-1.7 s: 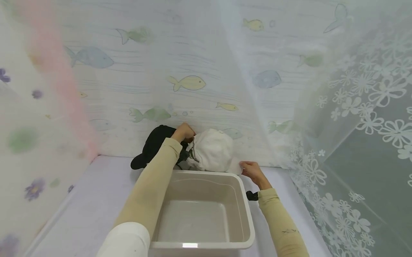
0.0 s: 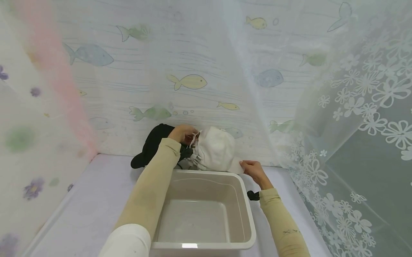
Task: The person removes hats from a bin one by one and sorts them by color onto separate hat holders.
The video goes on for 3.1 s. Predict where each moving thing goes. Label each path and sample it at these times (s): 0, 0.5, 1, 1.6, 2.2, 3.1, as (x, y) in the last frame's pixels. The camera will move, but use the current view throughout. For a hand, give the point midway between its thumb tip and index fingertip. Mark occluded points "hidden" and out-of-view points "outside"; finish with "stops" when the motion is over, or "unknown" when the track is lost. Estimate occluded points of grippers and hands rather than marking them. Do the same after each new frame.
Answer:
left hand: (196, 134) (189, 139) (194, 141) (192, 144) (191, 149) (195, 152)

